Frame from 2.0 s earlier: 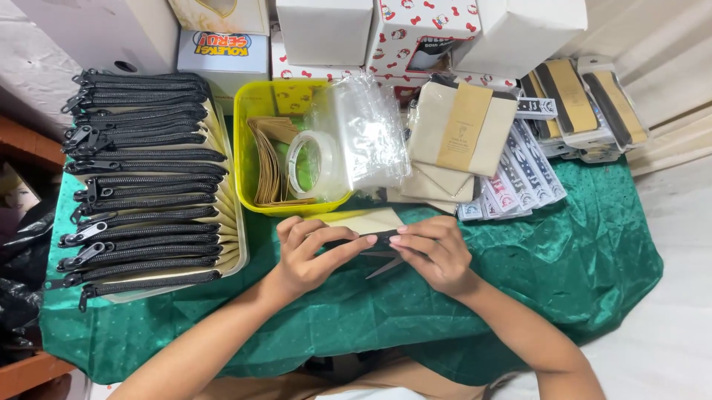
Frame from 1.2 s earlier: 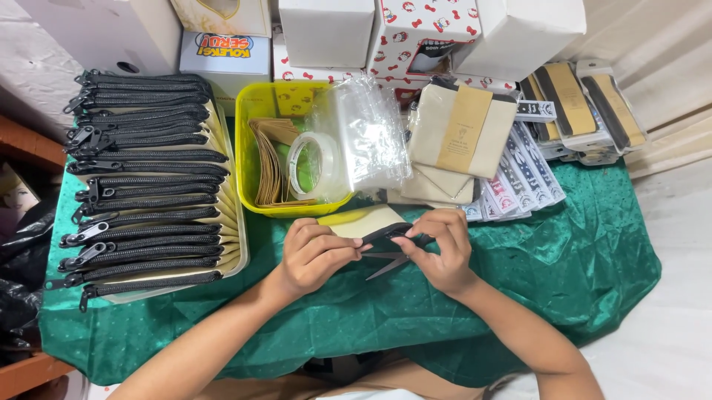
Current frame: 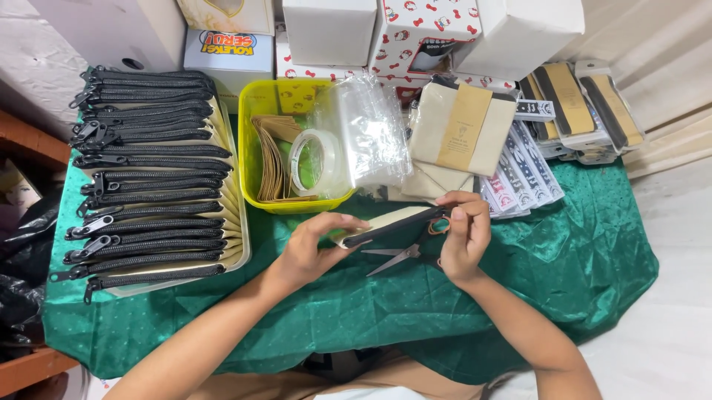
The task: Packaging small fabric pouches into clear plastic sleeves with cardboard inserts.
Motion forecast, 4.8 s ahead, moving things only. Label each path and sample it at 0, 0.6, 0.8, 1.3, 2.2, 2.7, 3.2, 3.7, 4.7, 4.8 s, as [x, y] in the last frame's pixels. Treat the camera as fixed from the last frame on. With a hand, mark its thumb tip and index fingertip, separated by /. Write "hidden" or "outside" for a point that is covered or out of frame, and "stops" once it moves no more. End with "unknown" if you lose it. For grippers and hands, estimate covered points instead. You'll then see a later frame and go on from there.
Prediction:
cream fabric pouch with black zipper: [389, 226] [378, 235] [378, 236] [404, 300] [395, 264] [391, 268] [380, 246] [376, 253] [343, 224] [343, 224]
brown kraft paper band: hidden hidden hidden hidden hidden [287, 176] [411, 210] [404, 236] [353, 227] [351, 227]
left hand: [365, 239]/[352, 219] [362, 239]/[339, 199] [352, 238]/[342, 204] [390, 299]/[387, 217] [370, 237]/[366, 215] [371, 247]/[370, 224] [367, 246]/[361, 218] [357, 247]/[349, 246] [300, 222]/[299, 217] [298, 223]/[298, 218]
right hand: [462, 207]/[454, 224] [425, 214]/[449, 209] [427, 212]/[445, 206] [404, 242]/[397, 244] [291, 179]/[281, 154] [267, 159]/[270, 133] [413, 184]/[414, 168] [413, 228]/[431, 233] [361, 245]/[387, 233] [363, 243]/[390, 229]

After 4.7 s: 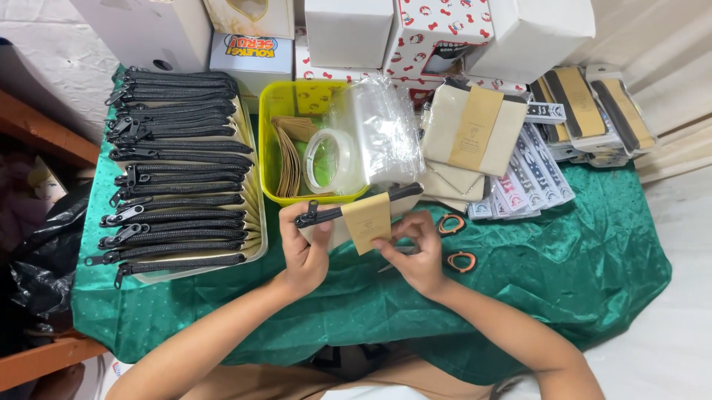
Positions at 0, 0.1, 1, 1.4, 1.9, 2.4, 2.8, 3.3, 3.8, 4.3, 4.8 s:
cream fabric pouch with black zipper: [359, 218] [359, 217] [360, 210] [372, 224] [373, 225] [391, 215] [399, 206] [397, 208] [397, 213] stops
brown kraft paper band: [367, 222] [366, 222] [362, 208] [376, 224] [376, 225] [393, 216] [402, 207] [400, 208] [400, 213] stops
left hand: [320, 214]/[319, 209] [318, 214]/[318, 210] [319, 203]/[316, 185] [359, 212]/[348, 189] [359, 211]/[351, 183] [374, 235]/[357, 190] [380, 236]/[367, 204] [379, 238]/[365, 205] [384, 231]/[380, 215] [388, 229]/[376, 233] [388, 232]/[376, 231]
right hand: [375, 240]/[401, 229] [377, 238]/[403, 224] [372, 234]/[399, 184] [379, 238]/[386, 210] [386, 219]/[383, 219] [395, 207]/[405, 220] [402, 197]/[413, 217] [401, 198]/[412, 215] [397, 202]/[408, 208] [397, 200]/[410, 213] [398, 199]/[414, 211]

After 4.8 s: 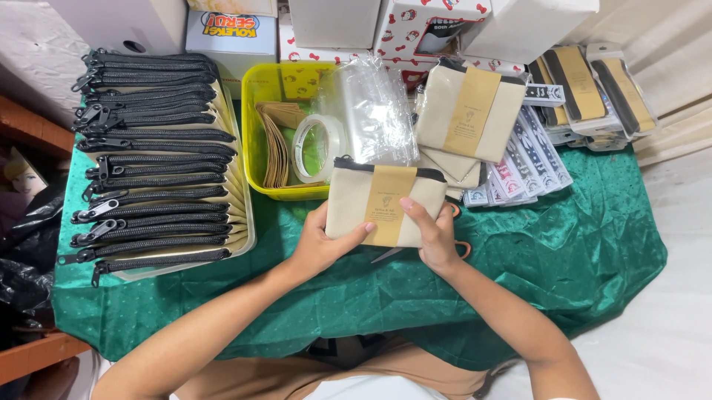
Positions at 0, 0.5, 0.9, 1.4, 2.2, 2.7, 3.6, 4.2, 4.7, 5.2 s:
cream fabric pouch with black zipper: [386, 206] [378, 208] [373, 220] [385, 224] [374, 212] [372, 214] [370, 214] [370, 214] [370, 214] [360, 219]
brown kraft paper band: [387, 206] [381, 209] [375, 220] [389, 220] [376, 210] [373, 213] [371, 213] [371, 213] [371, 213] [364, 218]
clear plastic sleeve: hidden hidden hidden hidden [366, 121] [448, 63] [404, 239] [401, 240] [388, 296] [360, 332]
left hand: [378, 223]/[366, 222] [364, 219]/[358, 221] [372, 227]/[369, 213] [353, 226]/[359, 226] [368, 220]/[366, 212] [360, 220]/[305, 234] [362, 238]/[368, 197] [366, 243]/[374, 186] [349, 310]/[377, 290] [353, 307]/[367, 302]
right hand: [389, 188]/[406, 200] [382, 196]/[399, 212] [384, 217]/[387, 215] [441, 187]/[435, 180] [399, 151]/[410, 144] [454, 85]/[481, 67] [493, 162]/[468, 147] [421, 171]/[387, 118] [392, 183]/[378, 167] [374, 200]/[376, 189]

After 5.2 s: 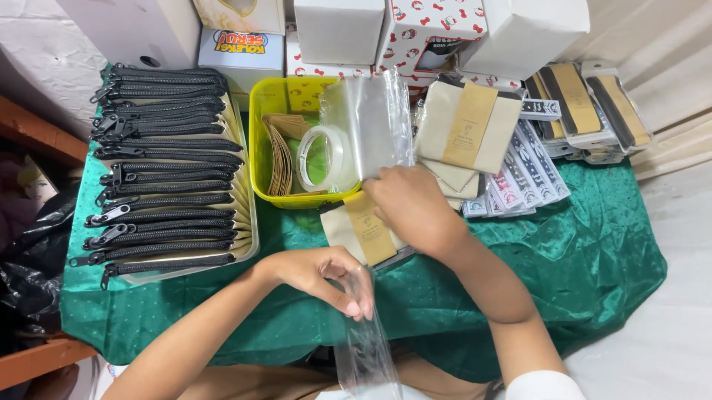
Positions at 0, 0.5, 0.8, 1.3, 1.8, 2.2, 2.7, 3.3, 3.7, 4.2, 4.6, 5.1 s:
cream fabric pouch with black zipper: [365, 228] [412, 204] [408, 161] [385, 191] [389, 207] [384, 200] [384, 200] [388, 199] [413, 184] [422, 180] [417, 198] [430, 194]
brown kraft paper band: [368, 228] [411, 205] [407, 162] [385, 191] [391, 209] [386, 201] [385, 200] [390, 199] [414, 185] [424, 182] [416, 199] [432, 194]
clear plastic sleeve: [365, 339] [295, 316] [305, 299] [329, 289] [319, 292] [328, 287] [330, 287] [330, 287] [335, 287] [319, 285] [349, 274] [364, 272]
left hand: [358, 313]/[372, 310] [361, 237]/[362, 296] [363, 237]/[375, 195] [372, 226]/[377, 223] [376, 224]/[382, 243] [377, 234]/[372, 235] [379, 233]/[372, 233] [376, 236]/[367, 225] [356, 256]/[362, 220] [366, 261]/[367, 232] [363, 226]/[377, 218] [360, 228]/[378, 192]
right hand: [379, 210]/[380, 199] [427, 180]/[421, 166] [422, 126]/[431, 113] [395, 173]/[417, 139] [401, 180]/[408, 167] [393, 181]/[402, 176] [388, 200]/[395, 176] [393, 203]/[395, 173] [417, 186]/[427, 150] [425, 184]/[438, 151] [408, 197]/[424, 176] [433, 189]/[436, 154]

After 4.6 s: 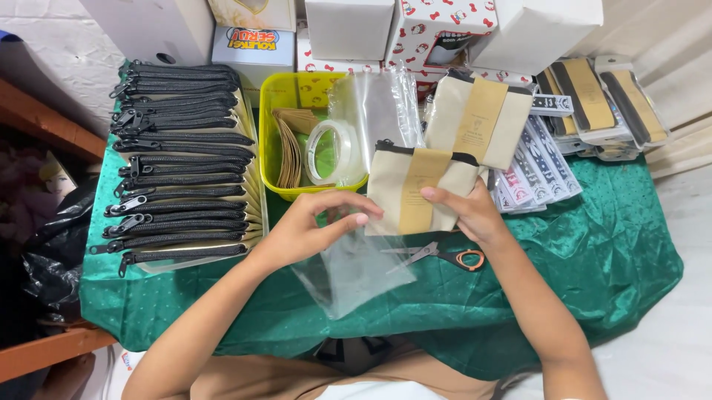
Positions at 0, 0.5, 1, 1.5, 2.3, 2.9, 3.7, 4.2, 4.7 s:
cream fabric pouch with black zipper: [423, 190] [436, 187] [434, 188] [432, 190] [423, 216] [424, 235] [415, 242] [394, 254] [391, 247]
brown kraft paper band: [422, 191] [438, 187] [436, 188] [432, 192] [425, 214] [426, 234] [423, 240] [400, 250] [402, 239]
clear plastic sleeve: [354, 263] [369, 261] [364, 258] [340, 255] [361, 269] [352, 271] [349, 277] [342, 283] [348, 269]
left hand: [368, 216]/[382, 208] [365, 218]/[383, 183] [369, 220]/[383, 186] [366, 218]/[364, 172] [368, 218]/[364, 205] [366, 222]/[370, 207] [376, 229]/[384, 217] [378, 222]/[386, 215] [372, 224]/[373, 205]
right hand: [413, 188]/[430, 168] [439, 181]/[442, 147] [433, 185]/[442, 153] [423, 185]/[441, 172] [416, 211]/[430, 184] [445, 233]/[441, 211] [419, 240]/[418, 223] [398, 252]/[415, 219] [385, 233]/[397, 210]

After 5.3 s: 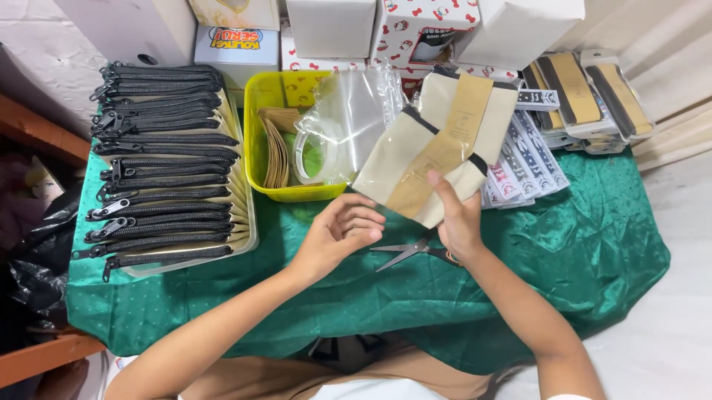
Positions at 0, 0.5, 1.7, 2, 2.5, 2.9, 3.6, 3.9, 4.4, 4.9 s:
cream fabric pouch with black zipper: [421, 171] [405, 177] [386, 214] [390, 210] [396, 207] [394, 209] [397, 208] [389, 216] [388, 234] [396, 205]
brown kraft paper band: [424, 176] [409, 181] [387, 213] [391, 208] [398, 206] [396, 206] [399, 206] [390, 215] [389, 231] [396, 205]
clear plastic sleeve: [376, 147] [368, 147] [361, 217] [365, 218] [377, 212] [376, 211] [383, 207] [379, 214] [376, 237] [388, 207]
left hand: [379, 235]/[374, 202] [372, 222]/[371, 218] [356, 203]/[381, 211] [355, 214]/[374, 211] [349, 208]/[356, 189] [354, 217]/[351, 200] [348, 224]/[359, 179] [344, 216]/[366, 186] [350, 232]/[363, 214] [353, 209]/[357, 170]
right hand: [428, 174]/[447, 152] [403, 190]/[422, 159] [392, 210]/[397, 193] [392, 199]/[407, 196] [402, 201]/[413, 197] [406, 207]/[403, 202] [408, 199]/[414, 198] [384, 208]/[393, 198] [392, 210]/[397, 196] [404, 186]/[402, 176]

